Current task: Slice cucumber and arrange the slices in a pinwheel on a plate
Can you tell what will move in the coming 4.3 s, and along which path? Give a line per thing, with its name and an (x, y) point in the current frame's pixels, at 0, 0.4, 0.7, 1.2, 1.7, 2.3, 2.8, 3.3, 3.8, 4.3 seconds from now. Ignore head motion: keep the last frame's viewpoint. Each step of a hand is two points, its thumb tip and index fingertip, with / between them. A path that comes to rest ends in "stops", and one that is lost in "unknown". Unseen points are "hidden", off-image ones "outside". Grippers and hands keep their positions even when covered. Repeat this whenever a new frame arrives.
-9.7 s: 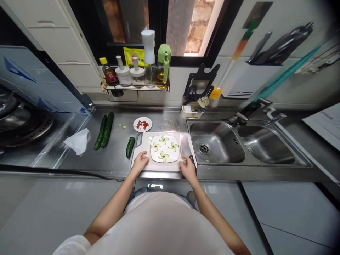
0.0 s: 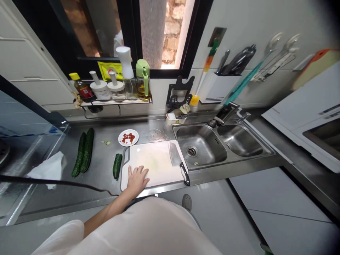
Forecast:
white square plate: hidden hidden hidden (236, 173) (194, 155) (186, 151) (176, 144) (158, 134) (155, 134) (154, 134)
left hand: (147, 178)/(148, 170) (147, 177)/(148, 170) (148, 177)/(148, 170) (155, 173)/(155, 168) (176, 166)/(174, 163) (177, 153)/(173, 155) (167, 146)/(164, 149) (149, 139)/(149, 141) (146, 138)/(145, 139) (146, 141)/(144, 141)

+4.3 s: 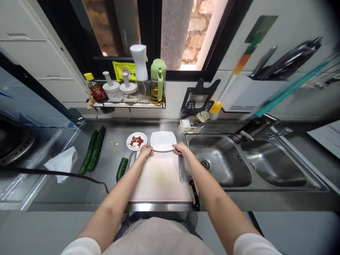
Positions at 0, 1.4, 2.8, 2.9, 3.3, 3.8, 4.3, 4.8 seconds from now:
short cucumber piece: (122, 169) (122, 169) (121, 168) (121, 168) (121, 167) (120, 168) (121, 167) (147, 175)
left hand: (154, 148)/(152, 148) (153, 148)/(151, 146) (124, 168)/(119, 162) (124, 168)/(119, 163) (123, 169)/(117, 163) (124, 170)/(117, 163) (123, 167)/(119, 161) (147, 177)/(148, 170)
right hand: (172, 146)/(173, 146) (174, 145)/(177, 146) (188, 178)/(190, 172) stops

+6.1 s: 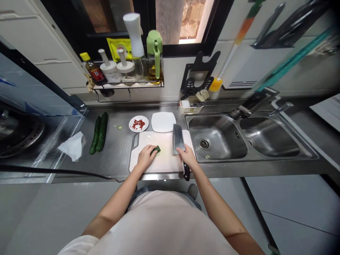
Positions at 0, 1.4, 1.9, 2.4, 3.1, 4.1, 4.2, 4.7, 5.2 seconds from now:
black-handled cleaver: (180, 149) (163, 152) (163, 153) (160, 149) (161, 150) (160, 150) (160, 150) (161, 153) (160, 149)
right hand: (177, 147)/(178, 148) (167, 159)/(166, 156) (168, 160)/(166, 158) (164, 155)/(163, 152) (166, 157)/(164, 155) (163, 155)/(162, 152) (164, 156)/(162, 153) (165, 158)/(164, 155) (163, 154)/(161, 151)

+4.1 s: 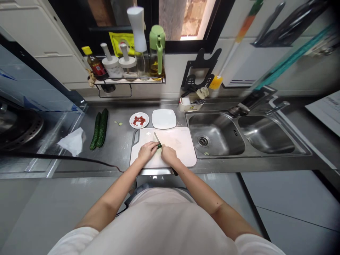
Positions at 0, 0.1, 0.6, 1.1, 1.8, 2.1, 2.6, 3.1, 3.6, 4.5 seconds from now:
black-handled cleaver: (161, 146) (161, 146) (162, 149) (161, 145) (163, 151) (160, 145) (161, 146) (163, 149) (166, 155) (172, 147)
left hand: (157, 147)/(160, 144) (157, 147)/(160, 144) (157, 147)/(160, 144) (157, 147)/(160, 144) (157, 147)/(160, 144) (157, 147)/(160, 144) (157, 147)/(160, 144) (157, 147)/(160, 144) (157, 147)/(160, 143) (154, 135)/(154, 132)
right hand: (164, 151)/(163, 148) (164, 152)/(163, 149) (166, 154)/(164, 151) (163, 150)/(162, 147) (167, 158)/(166, 155) (163, 150)/(162, 147) (164, 153)/(163, 149) (167, 157)/(165, 154) (171, 162)/(168, 159) (177, 150)/(176, 144)

